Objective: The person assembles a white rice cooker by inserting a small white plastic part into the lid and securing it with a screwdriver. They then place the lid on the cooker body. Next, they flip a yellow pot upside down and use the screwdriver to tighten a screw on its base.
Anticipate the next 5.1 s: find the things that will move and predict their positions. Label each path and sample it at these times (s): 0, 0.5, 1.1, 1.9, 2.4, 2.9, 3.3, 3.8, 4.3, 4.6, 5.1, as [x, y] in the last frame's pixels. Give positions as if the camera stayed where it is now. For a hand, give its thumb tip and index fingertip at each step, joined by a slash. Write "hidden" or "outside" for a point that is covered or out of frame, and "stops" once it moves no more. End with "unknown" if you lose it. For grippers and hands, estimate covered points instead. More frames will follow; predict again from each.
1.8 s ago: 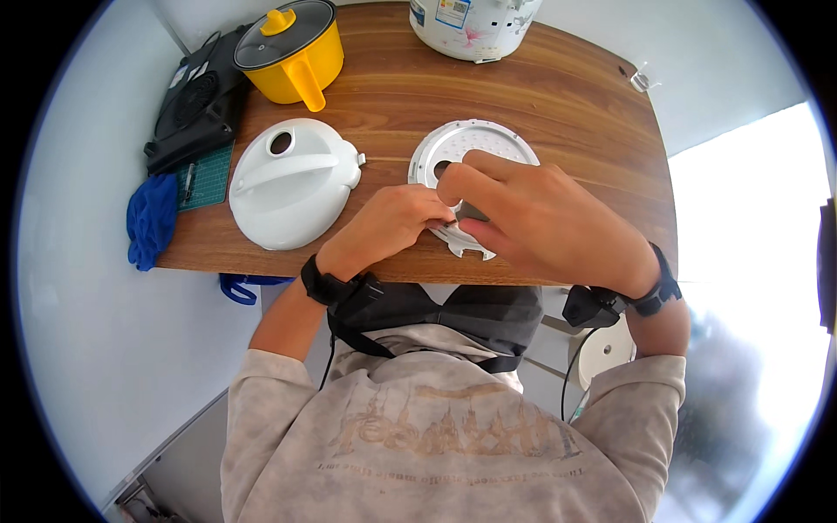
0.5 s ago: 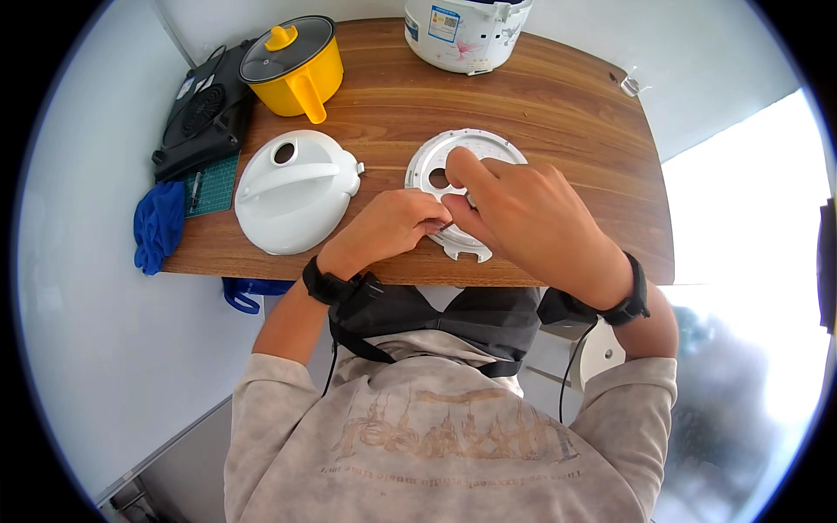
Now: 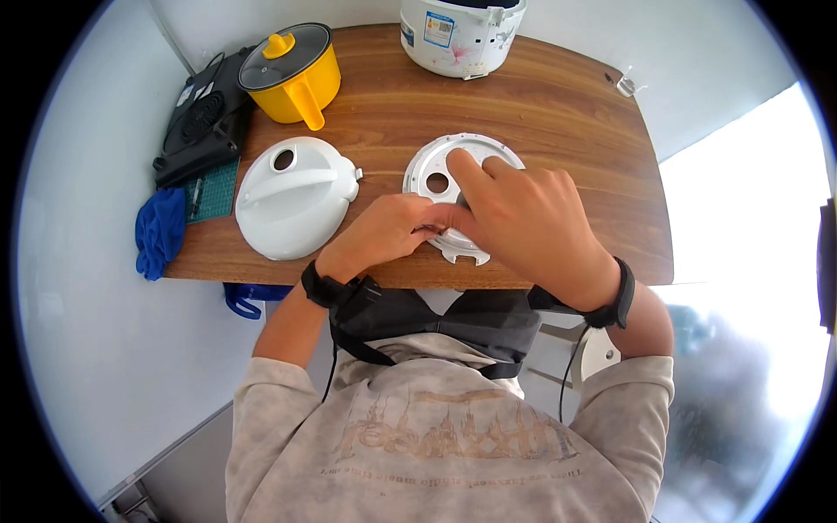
grey-handled screwdriver: [462, 203] [462, 212] [467, 201] [461, 208] [462, 215] [465, 207] [466, 209] [463, 193] [472, 198] [470, 186] [467, 181]
left hand: [432, 234]/[441, 226] [431, 235]/[435, 228] [446, 238]/[439, 230] [434, 229]/[436, 219] [431, 225]/[429, 215] stops
right hand: [449, 213]/[467, 181] [446, 221]/[444, 190] [450, 208]/[468, 183] [446, 217]/[459, 192] [432, 222]/[460, 187] [447, 222]/[473, 197] [449, 231]/[454, 196] [447, 210]/[460, 167] [444, 214]/[457, 180] [457, 200]/[476, 150] [470, 189]/[466, 133]

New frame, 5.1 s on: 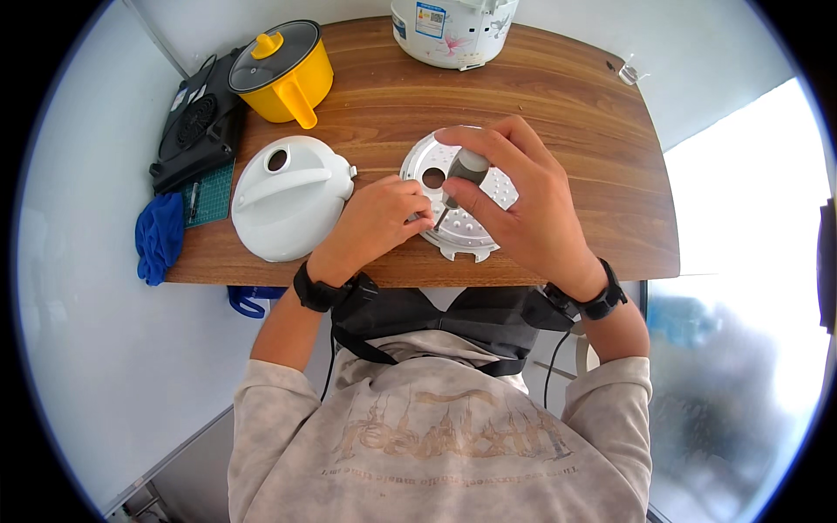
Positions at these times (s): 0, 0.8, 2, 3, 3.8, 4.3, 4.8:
round perforated inner cooker lid: [463, 188] [464, 188] [463, 188] [467, 189] [470, 191] [458, 180] [452, 175]
grey-handled screwdriver: [460, 178] [461, 178] [464, 184] [520, 167] [555, 249] [555, 227] [548, 208]
left hand: [430, 226]/[423, 217] [433, 227]/[422, 219] [429, 223]/[424, 217] [425, 208]/[419, 199] [413, 154]/[404, 157] [397, 176]/[392, 181] [400, 189]/[392, 190]
right hand: [465, 186]/[457, 128] [471, 185]/[471, 145] [450, 199]/[470, 148] [536, 166]/[565, 129] [527, 234]/[536, 195] [528, 195]/[516, 162] [517, 179]/[508, 152]

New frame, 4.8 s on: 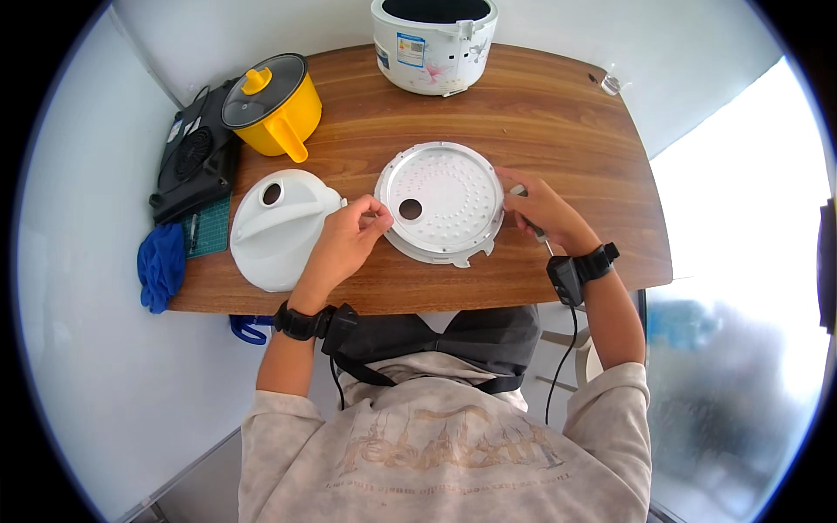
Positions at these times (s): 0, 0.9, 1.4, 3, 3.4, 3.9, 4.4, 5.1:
grey-handled screwdriver: [535, 228] [470, 246] [472, 245] [474, 243] [529, 220] [486, 212] [473, 209] [458, 221]
left hand: [389, 219]/[382, 219] [430, 248]/[429, 241] [437, 253]/[442, 245] stops
right hand: [502, 202]/[493, 175] [456, 248]/[459, 246] [455, 249]/[457, 247] [455, 247]/[460, 231] [521, 230]/[515, 183] [488, 216]/[488, 185] [481, 214]/[477, 190] [471, 230]/[447, 207]

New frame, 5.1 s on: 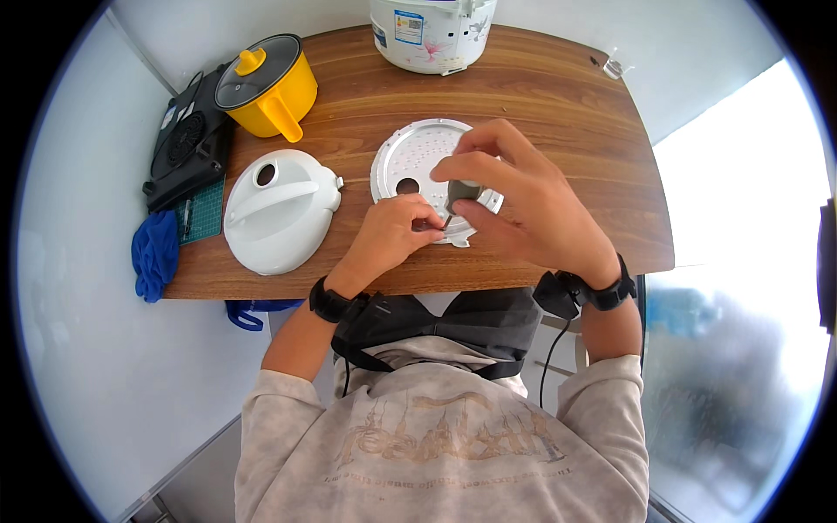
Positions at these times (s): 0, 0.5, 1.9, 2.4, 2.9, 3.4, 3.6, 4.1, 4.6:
grey-handled screwdriver: [459, 196] [473, 192] [483, 185] [474, 186] [461, 188] [455, 211] [458, 202] [462, 202] [452, 192]
right hand: [472, 206]/[447, 181] [492, 195]/[470, 173] [500, 187]/[485, 154] [488, 189]/[469, 148] [479, 194]/[446, 155] [465, 223]/[438, 190] [470, 212]/[444, 178] [484, 204]/[447, 174] [448, 217]/[444, 170]

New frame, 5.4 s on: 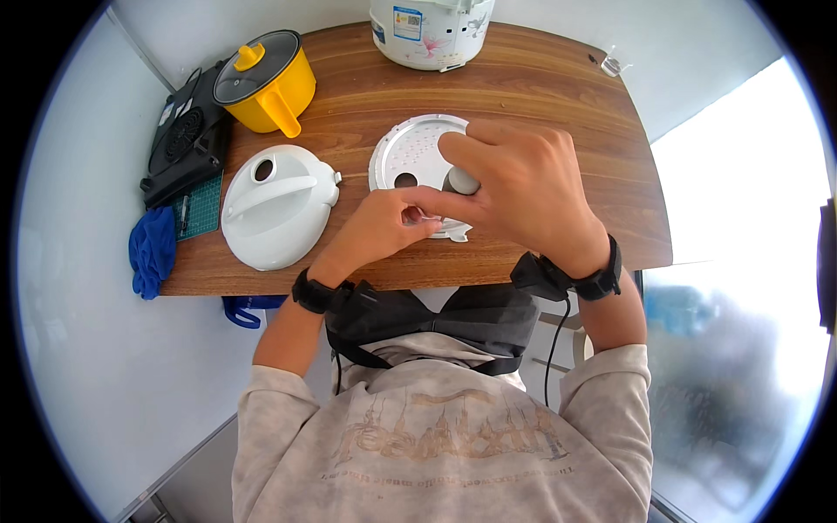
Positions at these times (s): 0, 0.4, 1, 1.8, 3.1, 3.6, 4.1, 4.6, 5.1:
left hand: [436, 228]/[440, 207] [450, 221]/[453, 188] [444, 207]/[449, 171] [458, 209]/[463, 178] [429, 221]/[428, 220] stops
right hand: [415, 199]/[464, 166] [410, 184]/[458, 166] [454, 198]/[445, 167] [445, 193]/[473, 156] [435, 164]/[471, 162] [436, 198]/[440, 168] [437, 196]/[481, 162] [436, 195]/[435, 157] [456, 196]/[482, 170]

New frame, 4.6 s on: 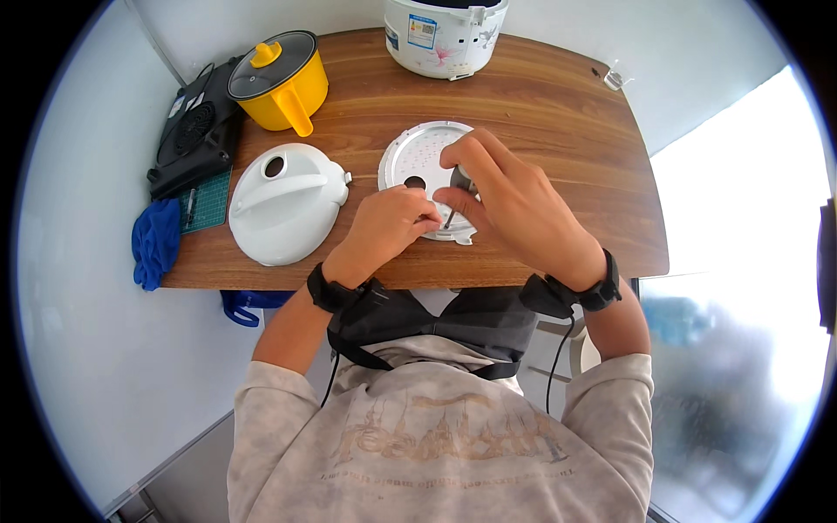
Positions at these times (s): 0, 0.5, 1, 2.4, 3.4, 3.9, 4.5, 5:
round perforated inner cooker lid: [441, 180] [441, 180] [441, 181] [439, 178] [451, 133] [424, 126] [379, 63] outside
grey-handled screwdriver: [459, 184] [480, 190] [480, 191] [531, 183] [528, 219] [510, 206] [538, 173] [549, 87]
left hand: [434, 224]/[433, 221] [434, 227]/[433, 225] [435, 225]/[433, 224] [430, 238]/[437, 217] [418, 152]/[434, 130] [433, 181]/[432, 134] [327, 81]/[325, 70] outside
right hand: [447, 197]/[447, 161] [465, 199]/[490, 174] [454, 196]/[502, 182] [535, 150]/[543, 140] [513, 178]/[503, 136] [483, 152]/[458, 130] [510, 109]/[503, 92] [512, 8]/[520, 14]

